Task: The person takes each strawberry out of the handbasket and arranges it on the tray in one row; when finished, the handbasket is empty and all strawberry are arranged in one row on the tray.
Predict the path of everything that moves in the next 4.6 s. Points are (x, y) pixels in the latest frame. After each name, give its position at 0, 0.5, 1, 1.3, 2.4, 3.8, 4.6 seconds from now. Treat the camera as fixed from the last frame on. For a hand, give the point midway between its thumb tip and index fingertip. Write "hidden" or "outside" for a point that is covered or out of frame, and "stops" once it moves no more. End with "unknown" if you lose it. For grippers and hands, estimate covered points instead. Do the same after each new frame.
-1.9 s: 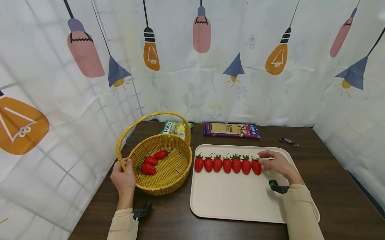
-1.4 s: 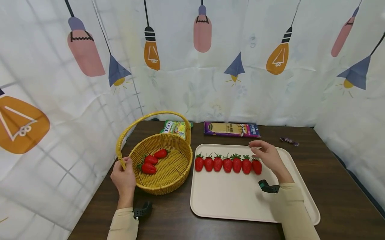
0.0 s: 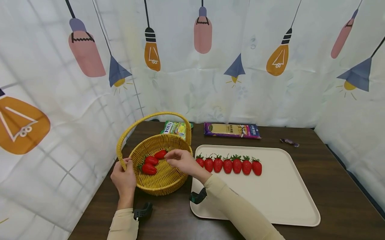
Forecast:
red strawberry: (149, 170) (149, 170) (147, 169) (147, 172) (147, 182) (184, 163) (219, 159)
right hand: (159, 161) (148, 163) (137, 170) (138, 172) (138, 187) (176, 160) (214, 156)

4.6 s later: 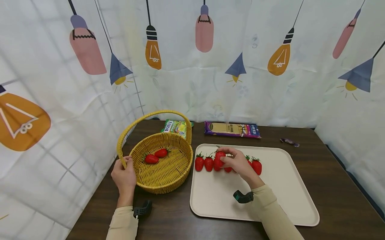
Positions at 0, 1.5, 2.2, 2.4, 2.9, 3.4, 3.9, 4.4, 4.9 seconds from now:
red strawberry: (220, 159) (271, 157) (270, 167) (269, 167) (267, 167) stops
right hand: (214, 155) (267, 153) (266, 164) (265, 164) (264, 164) (263, 164) (268, 153) (246, 144) (200, 146)

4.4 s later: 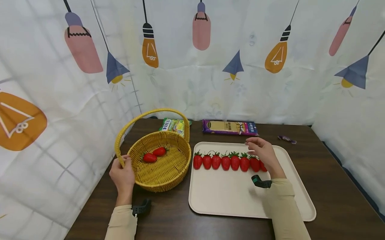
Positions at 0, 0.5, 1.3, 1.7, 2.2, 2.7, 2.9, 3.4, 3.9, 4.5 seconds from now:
red strawberry: (150, 158) (150, 158) (150, 158) (150, 158) (150, 158) (150, 158) (149, 159) (144, 161) (140, 173) (146, 181)
right hand: (244, 142) (198, 144) (157, 160) (146, 164) (140, 155) (142, 153) (140, 156) (135, 163) (133, 172) (136, 185)

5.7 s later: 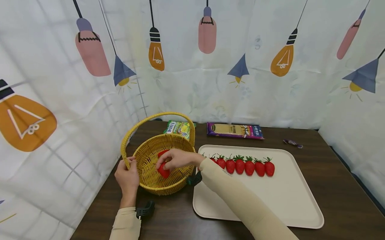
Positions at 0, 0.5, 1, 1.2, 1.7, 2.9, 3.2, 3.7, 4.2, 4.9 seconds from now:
red strawberry: (164, 170) (178, 162) (200, 161) (212, 162) (238, 161) (277, 157) (280, 161) (283, 167) (282, 169) (280, 169)
right hand: (153, 170) (168, 162) (190, 160) (202, 160) (229, 160) (273, 152) (276, 156) (279, 164) stops

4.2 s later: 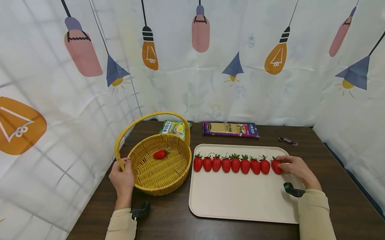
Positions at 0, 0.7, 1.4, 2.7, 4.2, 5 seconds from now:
right hand: (274, 164) (272, 163) (267, 149) (173, 154) (150, 145) (151, 161)

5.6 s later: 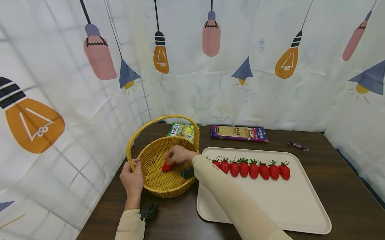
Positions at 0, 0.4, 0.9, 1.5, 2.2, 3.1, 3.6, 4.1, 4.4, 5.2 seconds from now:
red strawberry: (168, 166) (167, 167) (166, 168) (168, 161) (190, 153) (231, 154) (251, 156) (271, 154) (280, 154) (297, 163)
right hand: (159, 163) (158, 167) (157, 171) (158, 161) (181, 155) (221, 153) (244, 152) (263, 148) (274, 149) (291, 158)

